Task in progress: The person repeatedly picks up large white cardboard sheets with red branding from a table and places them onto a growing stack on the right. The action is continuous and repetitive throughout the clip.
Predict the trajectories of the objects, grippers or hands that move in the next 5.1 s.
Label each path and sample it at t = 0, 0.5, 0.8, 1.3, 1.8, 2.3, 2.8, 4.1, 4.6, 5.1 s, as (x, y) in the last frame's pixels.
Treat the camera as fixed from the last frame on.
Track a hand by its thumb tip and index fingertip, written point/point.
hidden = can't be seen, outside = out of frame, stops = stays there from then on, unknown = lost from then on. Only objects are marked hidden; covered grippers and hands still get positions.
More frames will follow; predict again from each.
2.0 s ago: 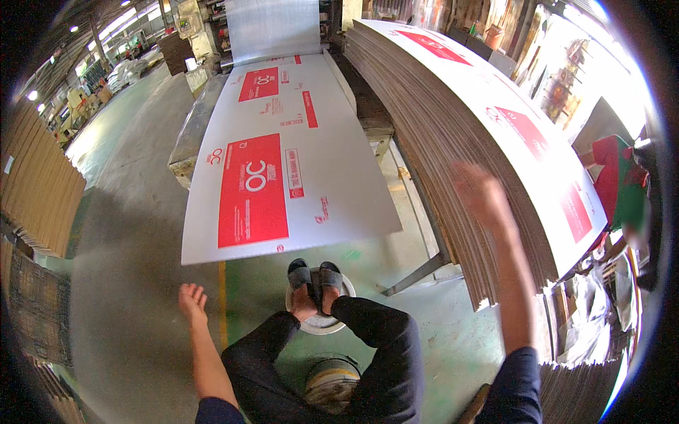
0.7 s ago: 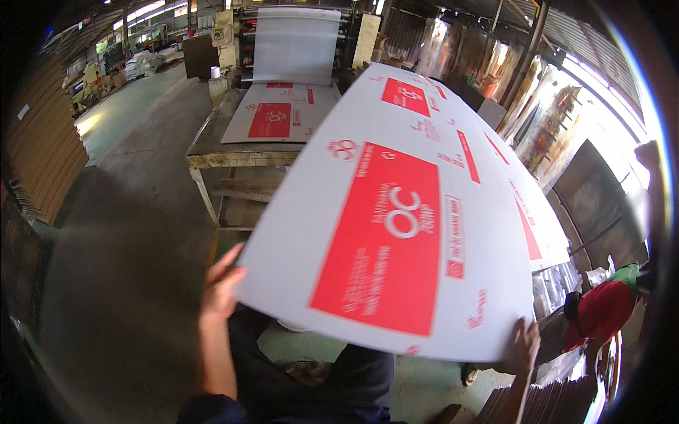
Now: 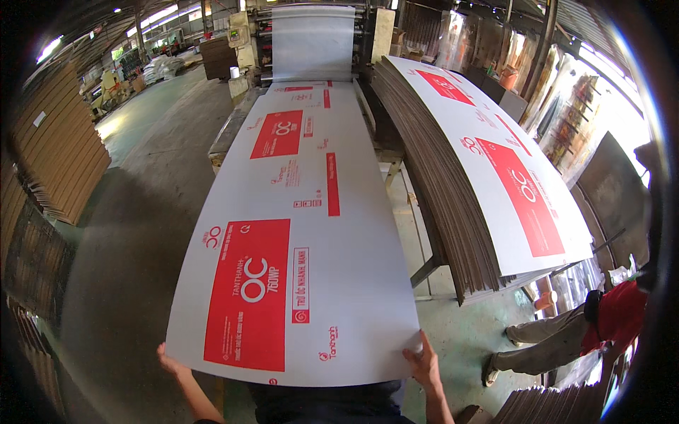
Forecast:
white cardboard sheet with red print: (297, 201) (304, 210) (299, 194) (309, 150) (318, 128) (318, 128) (318, 128) (318, 128) (318, 128) hidden
white cardboard sheet with red print: (486, 132) (486, 132) (486, 132) (486, 132) (486, 132) (489, 133) (435, 167) (302, 219) (306, 215) (309, 162)
left hand: (163, 346)/(170, 339) (177, 389)/(184, 377) (175, 361)/(182, 351) (189, 286)/(196, 283) (185, 233)/(183, 245) (319, 302)/(327, 300) (275, 261)/(267, 237) (178, 383)/(183, 367) (178, 388)/(184, 371) (183, 291)/(193, 282)
right hand: (407, 354)/(423, 332) (439, 371)/(447, 356) (427, 353)/(437, 337) (406, 270)/(413, 264) (403, 207)/(417, 202) (509, 259)/(492, 257) (543, 323)/(557, 313) (435, 368)/(442, 355) (437, 371)/(442, 360) (421, 275)/(423, 269)

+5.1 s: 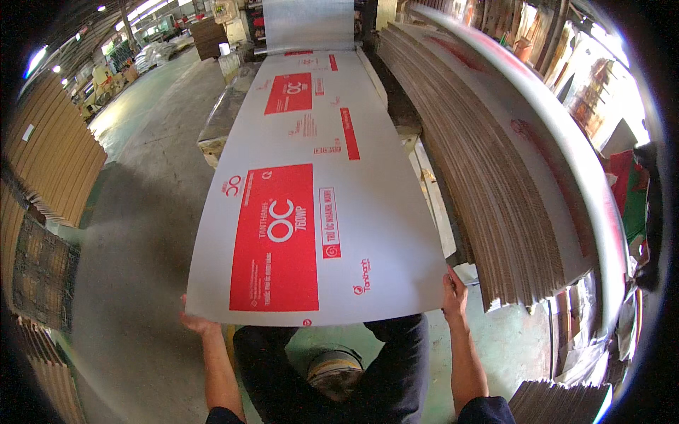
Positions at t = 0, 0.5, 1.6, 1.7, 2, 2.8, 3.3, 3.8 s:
white cardboard sheet with red print: (308, 151) (317, 130) (351, 198) (351, 198) (351, 198) (351, 198) (351, 198) hidden
white cardboard sheet with red print: hidden (530, 110) (547, 151) (547, 167) (510, 170) (323, 286) (333, 280) (336, 190)
left hand: (179, 305)/(188, 292) (193, 250)/(204, 243) (382, 317)/(396, 297) (382, 316)/(398, 293) (308, 295)/(321, 282) (202, 390)/(209, 381) (212, 408)/(211, 396) (200, 340)/(205, 330)
right hand: (445, 276)/(446, 268) (426, 212)/(428, 210) (491, 330)/(492, 312) (454, 359)/(455, 340) (575, 328)/(588, 316) (457, 358)/(465, 346) (460, 367)/(468, 352) (445, 307)/(451, 294)

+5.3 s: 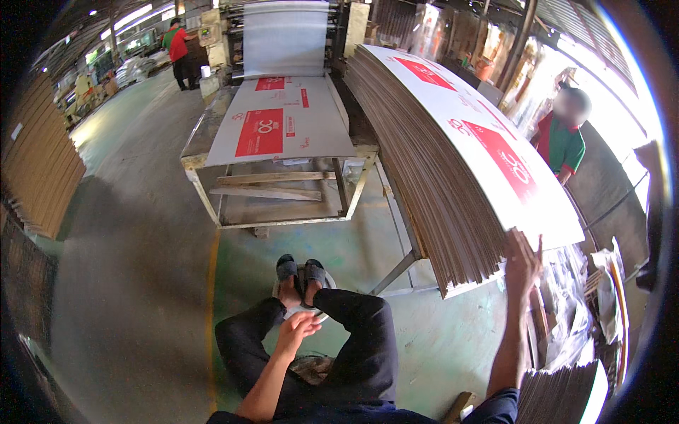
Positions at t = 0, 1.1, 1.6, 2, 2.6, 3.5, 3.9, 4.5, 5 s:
white cardboard sheet with red print: (472, 111) (330, 198) (281, 256) (293, 258) (294, 163) (287, 127) stops
white cardboard sheet with red print: hidden (483, 115) (483, 115) (483, 115) (483, 115) (483, 115) (487, 124) (462, 149) (428, 190)
left hand: (309, 315)/(314, 310) (190, 368)/(199, 354) (184, 419)/(183, 409) (178, 407)/(175, 397) (174, 305)/(180, 295) (247, 341)/(250, 337) (299, 354)/(303, 349) (384, 315)/(393, 301) (257, 362)/(258, 340)
right hand: (508, 247)/(509, 231) (472, 348)/(473, 347) (428, 359)/(435, 359) (429, 364)/(435, 367) (400, 265)/(406, 272) (524, 277)/(537, 259) (524, 271)/(534, 255) (428, 352)/(427, 341) (546, 357)/(562, 347)

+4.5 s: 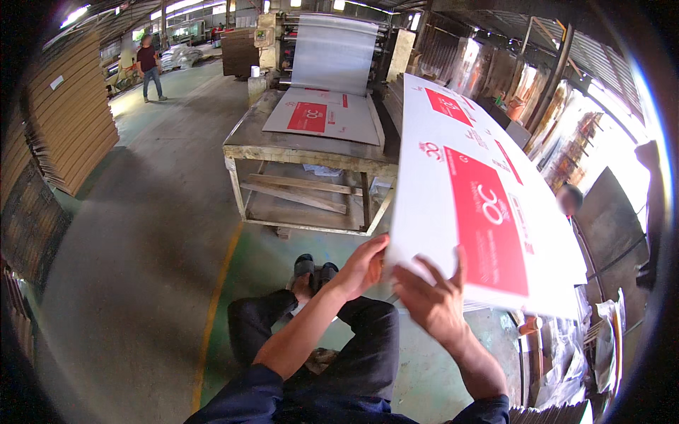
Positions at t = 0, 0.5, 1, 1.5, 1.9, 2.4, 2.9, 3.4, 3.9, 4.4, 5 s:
white cardboard sheet with red print: (467, 154) (433, 180) (310, 182) (311, 190) (319, 149) (326, 142) (327, 119) stops
white cardboard sheet with red print: hidden (491, 150) (491, 150) (491, 150) (491, 150) (491, 150) (491, 150) (470, 171) (444, 175) (329, 162) (322, 195)
left hand: (382, 248)/(391, 245) (261, 281)/(267, 266) (178, 329)/(179, 325) (163, 328)/(172, 319) (191, 250)/(195, 250) (204, 203)/(201, 212) (256, 298)/(256, 298) (355, 299)/(350, 257) (270, 277)/(265, 250) (187, 322)/(183, 318) (163, 369)/(168, 359)
right hand: (417, 291)/(416, 274) (537, 352)/(554, 346) (430, 343)/(460, 324) (411, 345)/(421, 331) (405, 260)/(412, 256) (396, 215)/(408, 215) (483, 291)/(501, 274) (413, 339)/(410, 313) (546, 363)/(555, 359) (444, 334)/(456, 327) (431, 371)/(441, 368)

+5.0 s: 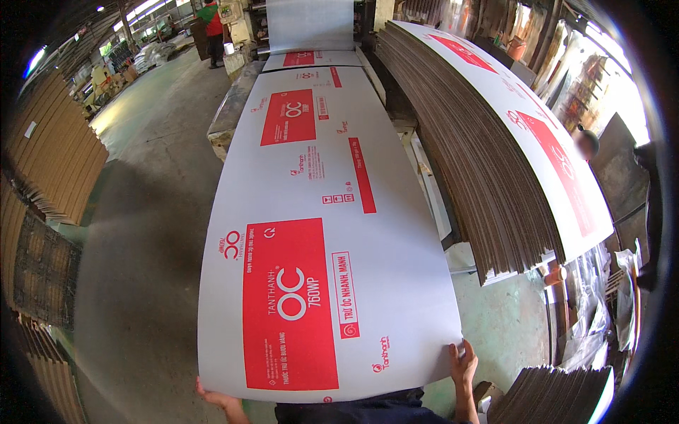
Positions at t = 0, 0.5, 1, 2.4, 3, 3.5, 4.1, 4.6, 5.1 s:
white cardboard sheet with red print: (313, 189) (315, 135) (319, 118) (317, 81) (317, 81) (317, 81) (317, 81) hidden hidden
white cardboard sheet with red print: (518, 101) (518, 101) (518, 101) (513, 105) (420, 152) (309, 178) (315, 185) (321, 129) (344, 100)
left hand: (198, 381)/(201, 370) (198, 299)/(204, 290) (204, 240)/(214, 234) (397, 284)/(399, 267) (251, 281)/(246, 260) (203, 341)/(209, 333) (201, 348)/(207, 337) (205, 270)/(210, 265) (199, 224)/(197, 231)
right hand: (452, 348)/(463, 342) (436, 264)/(442, 268) (414, 212)/(422, 219) (529, 267)/(530, 239) (527, 338)/(551, 327) (443, 310)/(458, 294) (442, 320)/(454, 308) (424, 238)/(435, 238) (416, 175)/(427, 174)

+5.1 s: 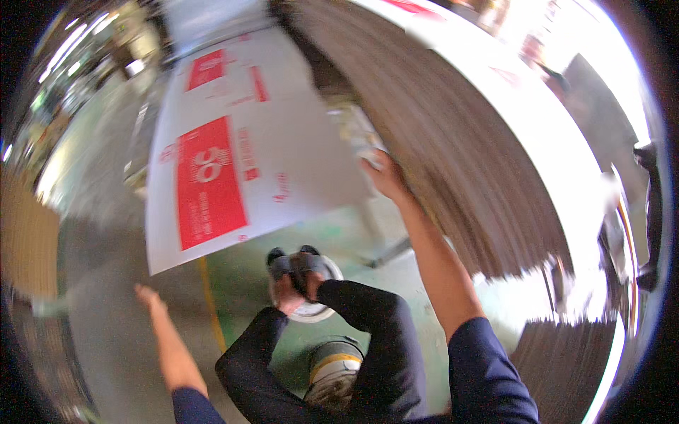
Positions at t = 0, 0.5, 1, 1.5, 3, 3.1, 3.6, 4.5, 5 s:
white cardboard sheet with red print: (493, 58) (504, 68) (511, 75) (504, 68) (77, 243) (120, 191) (189, 100) (135, 408) (135, 408)
white cardboard sheet with red print: hidden hidden hidden hidden (460, 36) (460, 36) (460, 36) (503, 94) (459, 134)
left hand: (141, 287)/(145, 291) (242, 349)/(241, 342) (279, 362)/(281, 355) (346, 360)/(352, 349) (178, 405)/(165, 384) (163, 367)/(154, 350) (149, 257)/(145, 250) (412, 406)/(417, 394) outside
right hand: (360, 165)/(375, 156) (552, 266)/(566, 244) (561, 254)/(563, 246) (542, 247)/(554, 212) (452, 313)/(473, 283) (403, 267)/(421, 242) (353, 182)/(372, 172) (528, 352)/(556, 324) (552, 367)/(566, 348)

